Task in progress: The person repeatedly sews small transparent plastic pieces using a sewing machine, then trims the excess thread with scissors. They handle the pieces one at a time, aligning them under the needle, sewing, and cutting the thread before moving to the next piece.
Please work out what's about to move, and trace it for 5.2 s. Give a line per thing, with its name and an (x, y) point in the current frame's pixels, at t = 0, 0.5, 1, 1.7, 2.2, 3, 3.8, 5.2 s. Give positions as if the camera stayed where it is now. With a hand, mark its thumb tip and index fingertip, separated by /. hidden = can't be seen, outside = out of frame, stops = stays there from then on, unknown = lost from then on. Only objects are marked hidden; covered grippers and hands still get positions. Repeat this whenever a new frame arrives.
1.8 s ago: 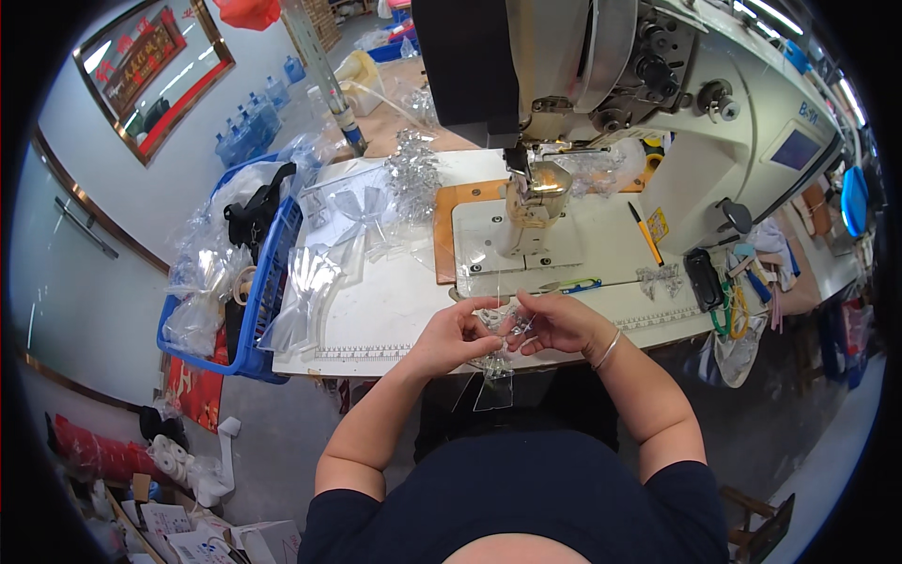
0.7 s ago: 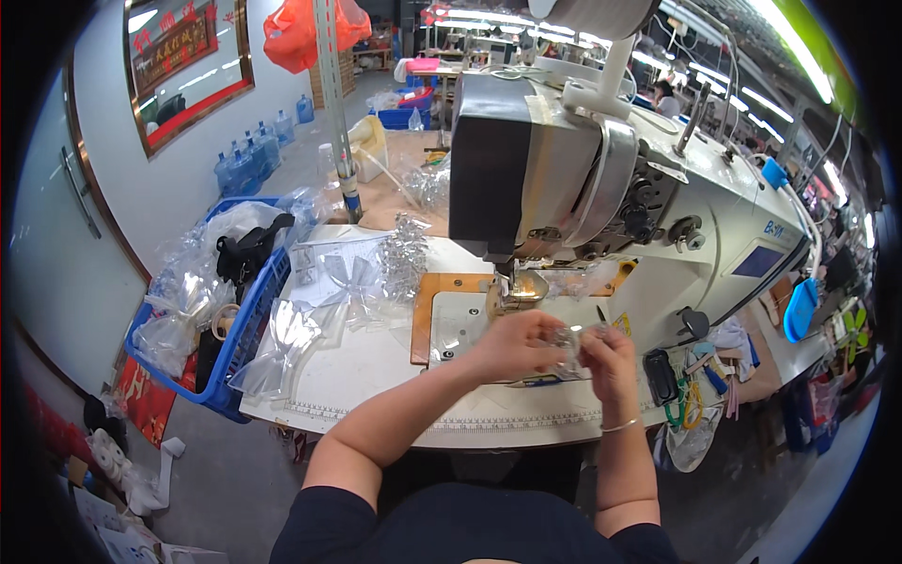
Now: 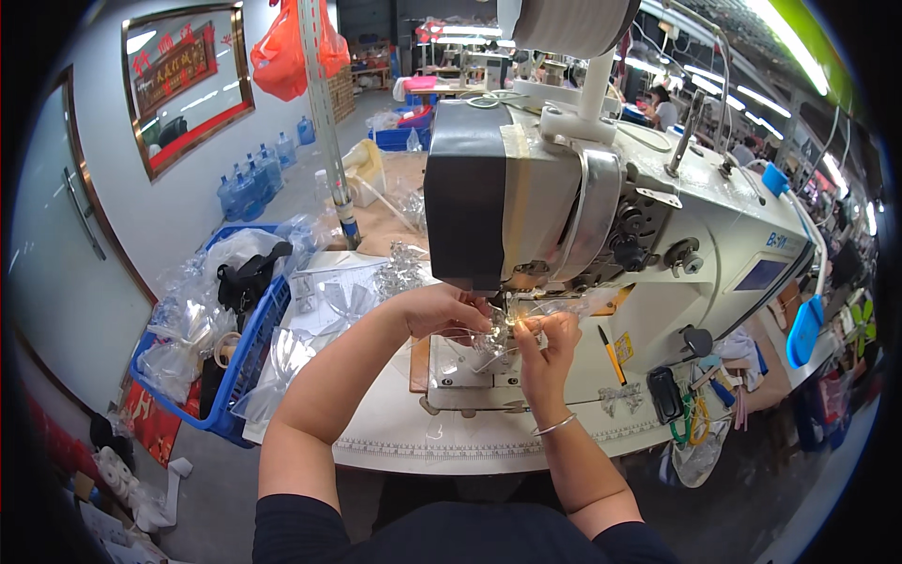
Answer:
rhinestone bow on clear plastic: (495, 336) (491, 324) (490, 322) (484, 323) (456, 329) (418, 400) (414, 414) (433, 450)
blue and yellow thread snips: hidden hidden hidden hidden hidden (530, 395) (452, 401) (445, 449)
left hand: (489, 324)/(486, 315) (479, 312)/(479, 304) (478, 309)/(478, 300) (483, 307)/(483, 301) (443, 332)/(454, 310) (414, 411)/(414, 386) (411, 423)/(409, 401) (421, 446)/(419, 446)
right hand: (519, 328)/(526, 327) (522, 316)/(521, 310) (525, 312)/(519, 313) (526, 303)/(517, 296) (538, 325)/(535, 311) (546, 399)/(541, 395) (426, 413)/(427, 414) (457, 456)/(456, 440)

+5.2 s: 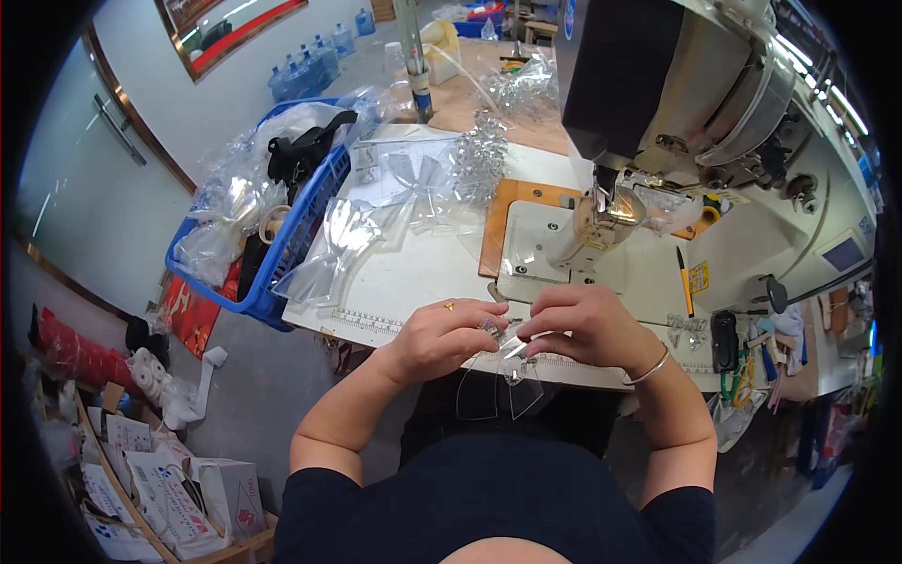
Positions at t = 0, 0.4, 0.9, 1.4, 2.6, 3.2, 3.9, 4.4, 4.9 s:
rhinestone bow on clear plastic: (505, 345) (503, 347) (507, 346) (505, 298) (497, 300) (494, 300) (507, 307) (507, 310) (501, 303)
blue and yellow thread snips: (519, 345) (515, 346) (515, 349) (547, 313) (555, 285) stops
left hand: (489, 339)/(490, 338) (493, 343)/(488, 339) (486, 339)/(485, 344) (472, 297)/(452, 265) (495, 321)/(499, 307) (499, 314)/(498, 295) (508, 336)/(513, 312) (512, 338)/(514, 310) (509, 321)/(513, 311)
right hand: (530, 356)/(532, 337) (526, 354)/(527, 336) (527, 352)/(527, 338) (518, 335)/(511, 320) (541, 278)/(515, 277) (518, 287)/(530, 262) (522, 301)/(522, 286) (523, 299)/(525, 285) (530, 291)/(529, 280)

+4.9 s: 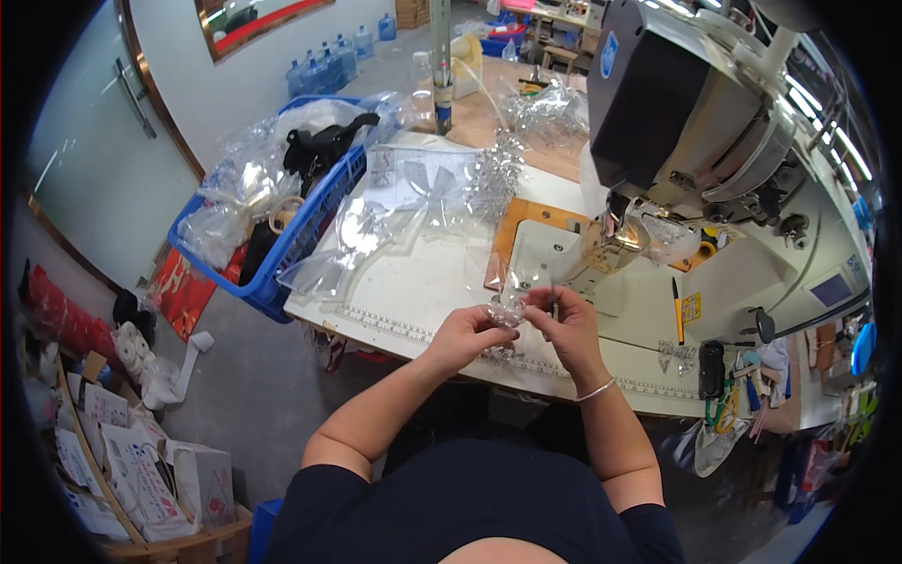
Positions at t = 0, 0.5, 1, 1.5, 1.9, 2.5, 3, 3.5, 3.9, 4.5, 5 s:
rhinestone bow on clear plastic: (505, 314) (503, 312) (495, 316) (529, 327) (522, 324) (550, 316) (582, 244) (590, 227) stops
blue and yellow thread snips: (554, 302) (553, 299) (584, 320) (618, 338) stops
left hand: (511, 333)/(514, 323) (506, 324)/(510, 315) (502, 323)/(504, 311) (516, 331)/(529, 335) (513, 328)/(526, 326) (548, 320)/(565, 298) (591, 264)/(587, 249) (601, 231)/(593, 221) (599, 231)/(593, 217) (591, 229)/(588, 213) (580, 210)/(578, 198)
right hand: (533, 306)/(533, 295) (531, 303)/(523, 305) (567, 316)/(577, 308) (548, 351)/(541, 348) (539, 340)/(531, 341) (579, 326)/(579, 326) (620, 257)/(626, 255) (625, 227)/(631, 228) (623, 221)/(627, 216) (622, 226)/(626, 225) (626, 211)/(623, 219)

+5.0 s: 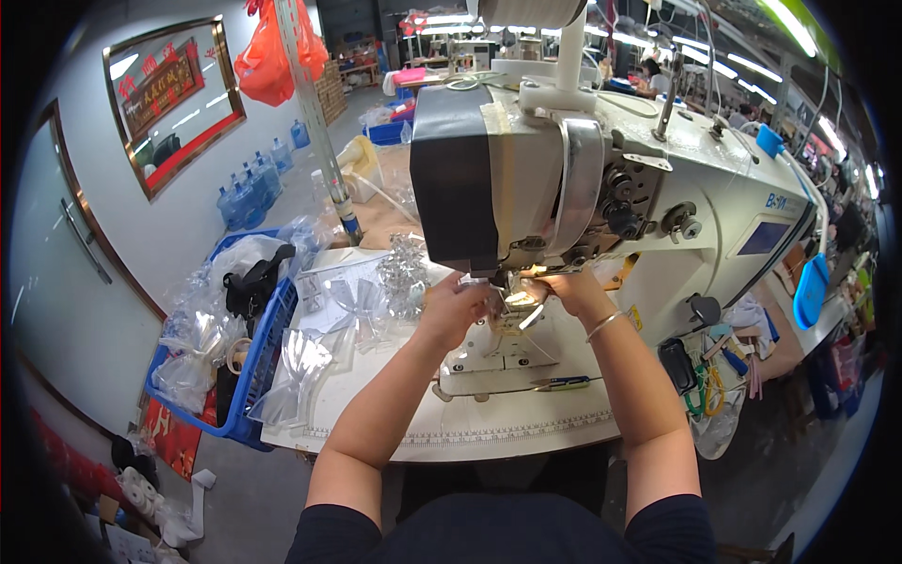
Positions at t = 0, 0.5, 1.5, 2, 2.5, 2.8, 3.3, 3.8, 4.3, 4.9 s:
rhinestone bow on clear plastic: (493, 296) (378, 346) (423, 370) (456, 389) (456, 400) (443, 388) (447, 394) (454, 396) (423, 377) (330, 189)
blue and yellow thread snips: (562, 382) (563, 392) (504, 376) (493, 385) (502, 382) (487, 404) (488, 405) (480, 407) (536, 398) (593, 393)
left hand: (482, 284)/(478, 272) (394, 350)/(382, 335) (424, 379)/(405, 343) (447, 398)/(433, 361) (450, 402)/(459, 397) (441, 393)/(446, 389) (450, 395)/(449, 393) (457, 397)/(456, 397) (411, 397)/(421, 362) (342, 214)/(319, 186)
right hand: (530, 264)/(531, 271) (569, 394)/(566, 388) (486, 391)/(495, 360) (474, 398)/(470, 364) (478, 410)/(466, 379) (496, 415)/(490, 389) (489, 411)/(489, 400) (482, 411)/(484, 403) (530, 401)/(531, 390) (581, 400)/(587, 388)

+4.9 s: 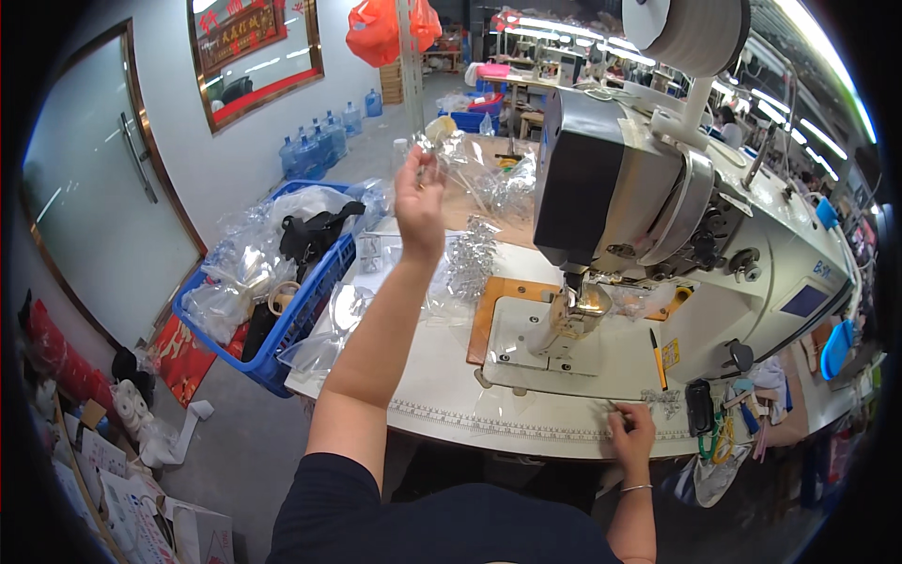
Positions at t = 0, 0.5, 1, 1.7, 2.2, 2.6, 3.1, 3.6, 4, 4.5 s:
rhinestone bow on clear plastic: (430, 158) (448, 336) (435, 275) (478, 235) (484, 221) (491, 219) hidden hidden hidden hidden
blue and yellow thread snips: (622, 413) (497, 363) (523, 370) (612, 404) (609, 416) (610, 412) (622, 418) stops
silver rhinestone bow: hidden hidden hidden hidden hidden hidden hidden hidden (567, 396) (528, 396)
clear plastic piece: hidden hidden hidden hidden hidden hidden (626, 305) (631, 366) (587, 383) (530, 391)
left hand: (436, 184)/(419, 152) (450, 392)/(445, 360) (435, 262)/(436, 266) (482, 221)/(466, 230) (487, 227)/(464, 203) (491, 239)/(488, 217) (491, 241)/(487, 215) (583, 416)/(592, 384) (556, 371)/(585, 384) (524, 398)/(522, 381)
right hand: (608, 417)/(616, 408) (511, 332)/(481, 337) (528, 337)/(500, 342) (616, 397)/(603, 400) (589, 423)/(611, 403) (589, 420)/(608, 404) (635, 313)/(633, 303) (634, 368)/(641, 355) (599, 376)/(605, 374) (542, 404)/(543, 381)

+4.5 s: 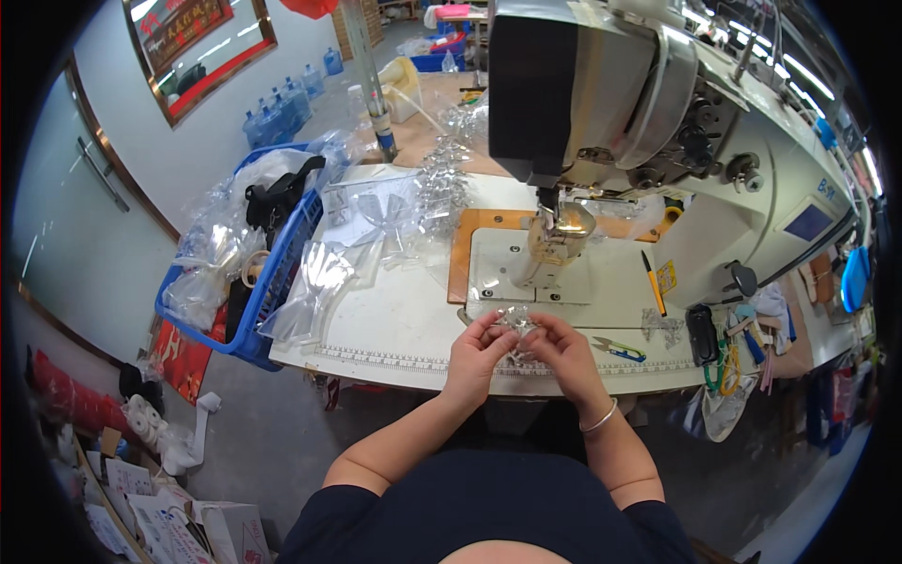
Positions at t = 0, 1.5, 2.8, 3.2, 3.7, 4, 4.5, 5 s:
silver rhinestone bow: (517, 333) (452, 337) (482, 346) (476, 344) (413, 332) (356, 307) (439, 334) (427, 312)
clear plastic piece: (519, 327) (516, 291) (502, 351) (490, 352) (505, 304) (517, 354) (514, 361) (540, 318)
left hand: (512, 336)/(509, 317) (442, 338)/(447, 323) (482, 356)/(484, 342) (470, 355)/(473, 341) (395, 335)/(407, 318) (343, 315)/(356, 295) (419, 333)/(430, 324) (420, 323)/(426, 315)
right hand: (532, 340)/(531, 315) (542, 305)/(545, 300) (514, 333)/(516, 318) (511, 331)/(510, 331) (525, 313)/(517, 303) (537, 355)/(525, 353) (528, 341)/(528, 332) (558, 316)/(549, 307)

